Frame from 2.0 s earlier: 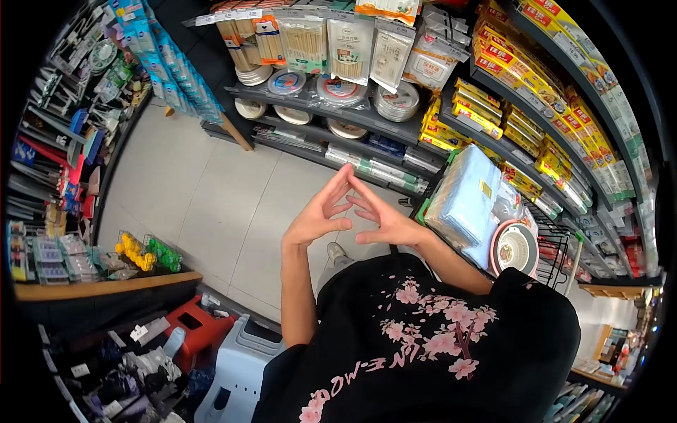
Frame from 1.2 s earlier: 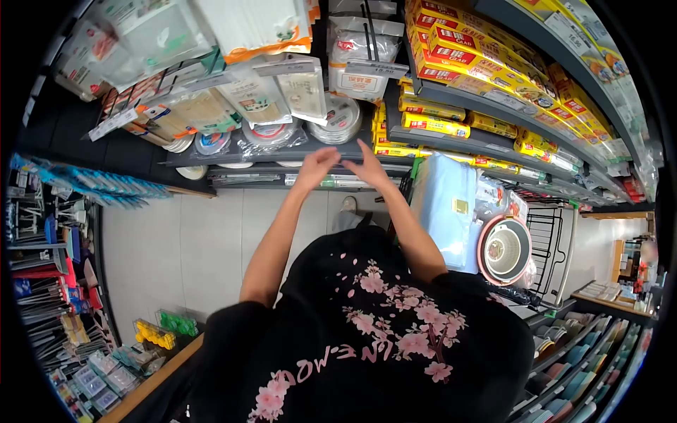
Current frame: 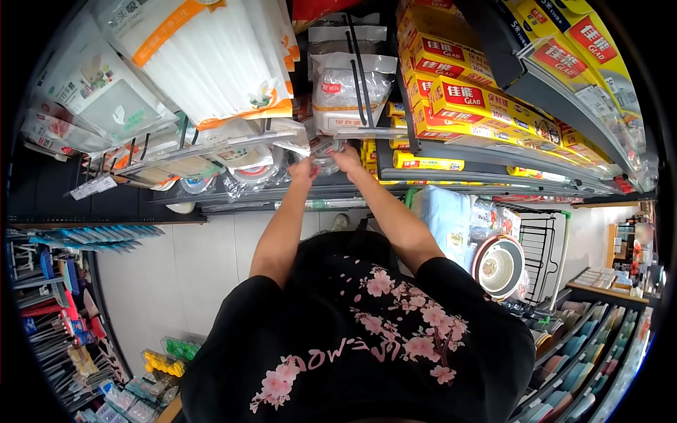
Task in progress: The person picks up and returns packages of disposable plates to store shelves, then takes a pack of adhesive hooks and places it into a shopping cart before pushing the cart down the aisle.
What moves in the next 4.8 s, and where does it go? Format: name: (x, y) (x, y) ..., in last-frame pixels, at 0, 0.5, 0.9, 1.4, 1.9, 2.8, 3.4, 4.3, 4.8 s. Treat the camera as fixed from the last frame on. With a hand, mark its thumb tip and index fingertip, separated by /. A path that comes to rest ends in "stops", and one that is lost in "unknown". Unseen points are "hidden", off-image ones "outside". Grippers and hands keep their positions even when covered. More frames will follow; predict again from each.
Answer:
pack of round aluminum foil trays: (323, 154) (328, 173) (333, 200) (324, 218) (298, 221) (261, 264) (245, 269) (222, 207) (257, 246)
left hand: (316, 153)/(311, 157) (312, 194)/(312, 192) (308, 233)/(291, 202) (305, 275)/(264, 214) (277, 300)/(213, 235) (264, 348)/(192, 270) (241, 321)/(217, 274) (210, 267)/(193, 244) (198, 265)/(194, 237)
right hand: (333, 151)/(340, 146) (346, 176)/(368, 159) (360, 202)/(366, 174) (371, 230)/(386, 179) (370, 264)/(395, 172) (337, 327)/(347, 206) (305, 304)/(298, 237) (277, 291)/(275, 260) (294, 253)/(287, 207)

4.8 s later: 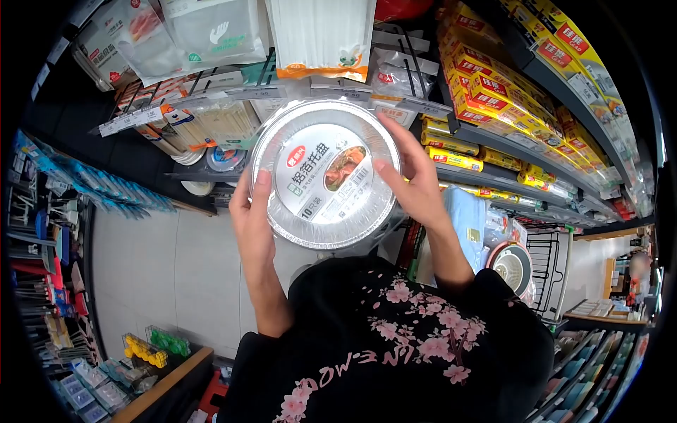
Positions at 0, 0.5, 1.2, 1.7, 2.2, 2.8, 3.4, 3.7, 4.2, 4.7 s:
pack of round aluminum foil trays: (325, 173) (319, 131) (321, 141) (328, 143) (325, 146) (327, 145) (332, 141) (330, 142) (330, 135) (329, 132)
left hand: (265, 172)/(261, 154) (327, 216)/(218, 163) (321, 244)/(200, 166) unknown
right hand: (378, 164)/(381, 120) (396, 152)/(423, 107) (416, 203)/(440, 115) (418, 206)/(443, 123) (421, 214)/(448, 126) unknown

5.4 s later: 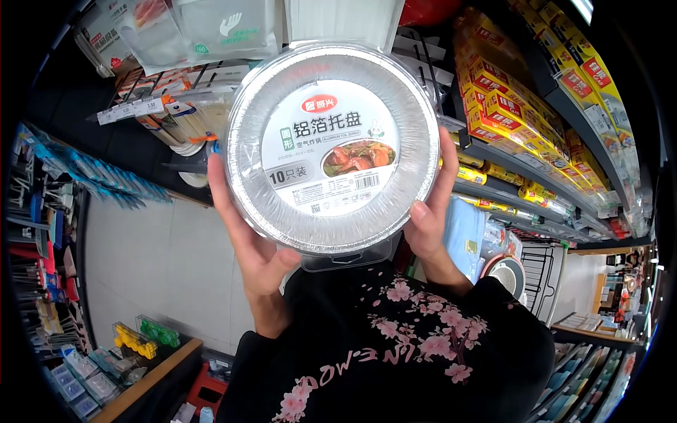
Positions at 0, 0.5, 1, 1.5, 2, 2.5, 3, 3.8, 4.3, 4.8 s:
pack of round aluminum foil trays: (331, 148) (304, 154) (305, 157) (321, 179) (339, 197) (366, 188) (368, 155) (361, 154) stops
left hand: (303, 251)/(211, 159) (275, 236)/(195, 172) (272, 228)/(204, 163) (243, 187)/(255, 177) (264, 170)/(277, 164) (355, 182)/(338, 170) (362, 156)/(348, 142) (360, 170)/(352, 160) (313, 178)/(314, 175) (253, 180)/(254, 178)
right hand: (416, 208)/(442, 124) (414, 188)/(409, 132) (382, 194)/(386, 141) (382, 180)/(385, 166) (421, 180)/(400, 178) (401, 192)/(406, 179) (384, 159)/(397, 147) (373, 176)/(384, 163) (340, 182)/(338, 179) (314, 166)/(330, 155)

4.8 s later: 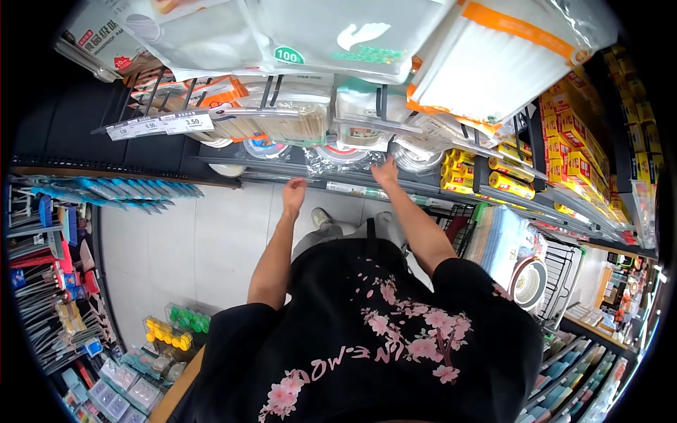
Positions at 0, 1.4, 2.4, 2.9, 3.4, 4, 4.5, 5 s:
pack of white plastic plates with red label: (343, 151) (338, 156) (348, 189) (343, 221) (350, 224) (389, 228) stops
left hand: (307, 181)/(306, 177) (313, 192)/(318, 185) (310, 226)/(302, 205) (319, 229)/(295, 201) (317, 229)/(295, 199) (319, 222)/(300, 183) (327, 219)/(306, 179) (334, 216)/(314, 178)
right hand: (371, 165)/(387, 152) (375, 162)/(380, 165) (383, 195)/(385, 191) (382, 229)/(385, 210) (387, 225)/(402, 187) (434, 240)/(456, 189) (437, 236)/(459, 188) (434, 233)/(454, 186)

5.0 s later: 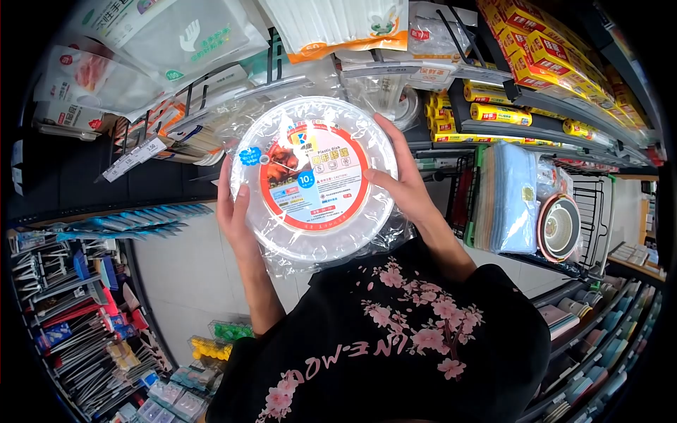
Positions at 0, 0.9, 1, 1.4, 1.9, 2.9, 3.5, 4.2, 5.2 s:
left hand: (248, 184)/(233, 158) (252, 182)/(231, 156) (249, 188)/(228, 158) (251, 191)/(231, 163) (265, 183)/(241, 155) (265, 188)/(239, 159) (267, 185)/(238, 157) (264, 188)/(232, 161) (266, 196)/(228, 168)

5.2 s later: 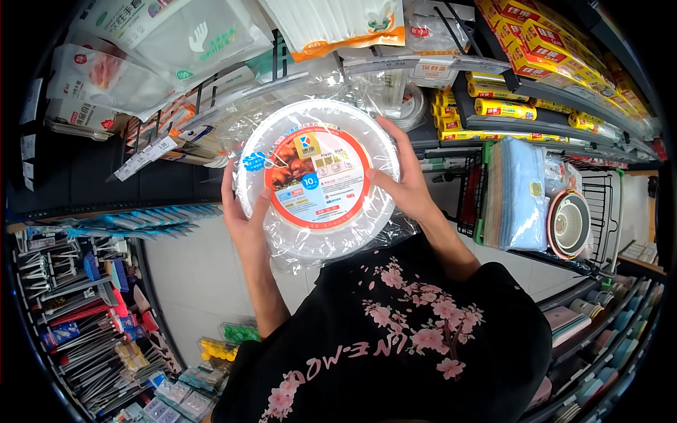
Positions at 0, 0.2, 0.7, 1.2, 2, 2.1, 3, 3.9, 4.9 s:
pack of white plastic plates with red label: (316, 179) (319, 177) (322, 171) (314, 182) (311, 185) (309, 183) (296, 179) (287, 191) (325, 161)
left hand: (273, 188)/(236, 162) (273, 188)/(237, 161) (276, 181)/(241, 155) (268, 192)/(234, 169) (266, 191)/(239, 167) (265, 190)/(241, 165) (255, 182)/(232, 159) (244, 191)/(236, 181) (301, 175)/(295, 164)
right hand: (371, 175)/(380, 121) (371, 174)/(382, 120) (376, 168)/(386, 115) (367, 174)/(374, 123) (363, 180)/(372, 129) (361, 180)/(369, 127) (347, 173)/(356, 120) (328, 178)/(342, 149) (350, 158)/(363, 150)

